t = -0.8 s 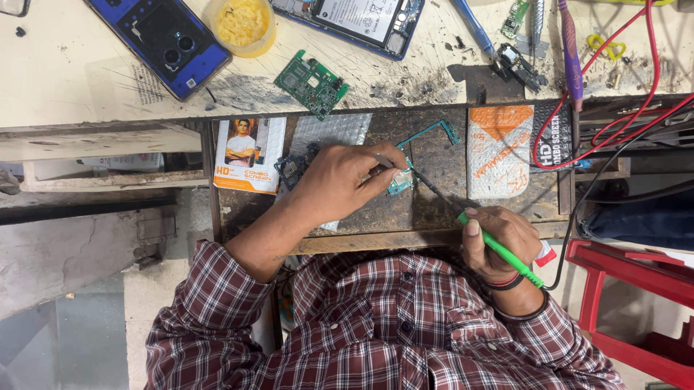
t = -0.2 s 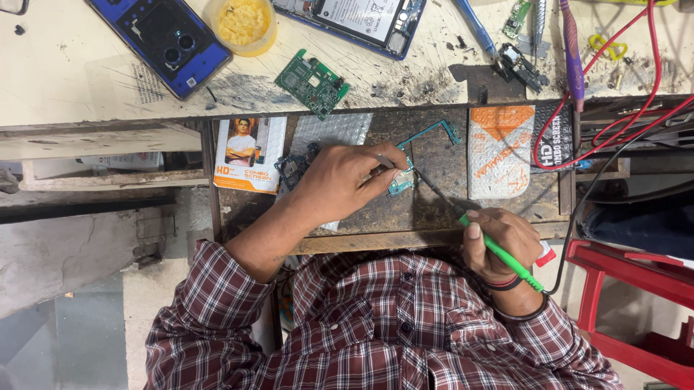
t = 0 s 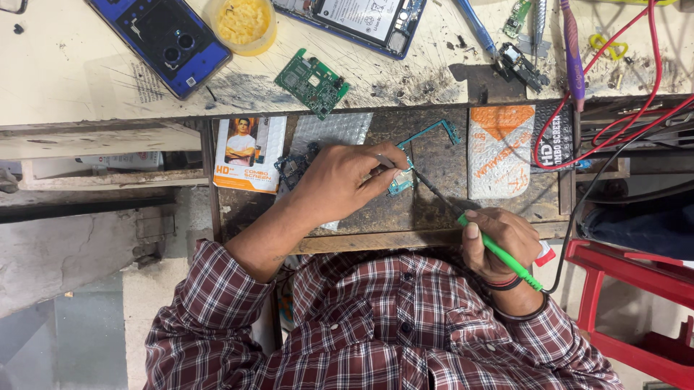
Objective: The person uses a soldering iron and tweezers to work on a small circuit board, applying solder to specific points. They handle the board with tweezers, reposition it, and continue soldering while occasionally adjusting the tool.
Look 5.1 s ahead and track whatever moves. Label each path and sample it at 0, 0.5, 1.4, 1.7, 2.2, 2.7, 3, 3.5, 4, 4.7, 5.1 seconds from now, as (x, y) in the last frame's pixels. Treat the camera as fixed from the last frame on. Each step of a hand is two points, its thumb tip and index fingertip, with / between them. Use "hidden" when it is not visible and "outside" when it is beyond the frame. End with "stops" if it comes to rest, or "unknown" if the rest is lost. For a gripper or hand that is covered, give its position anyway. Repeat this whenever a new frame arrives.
green-handled soldering iron: (476, 231) (476, 230) (471, 219) (466, 214) (464, 204) (464, 190) (462, 193) (462, 197) (463, 204) (469, 221) (473, 221)
metal tweezers: (381, 160) (381, 161) (376, 150) (377, 144) (376, 137) (376, 130) (376, 132) (372, 133) (371, 139) (374, 150) (374, 154)
left hand: (394, 174)/(398, 163) (396, 172)/(401, 162) (390, 166)/(384, 162) (390, 160)/(384, 159) (389, 155)/(367, 159) (391, 150)/(389, 142) (392, 150)/(392, 142) (386, 151)/(380, 150) (386, 156)/(386, 151) (387, 164)/(384, 162) (390, 169)/(390, 164)
right hand: (473, 217)/(478, 215) (472, 216)/(480, 215) (466, 205)/(471, 208) (464, 202)/(466, 203) (461, 193)/(462, 194) (461, 181)/(460, 178) (461, 183)/(459, 182) (458, 189)/(459, 187) (459, 196)/(460, 196) (467, 207)/(471, 214) (469, 209)/(476, 214)

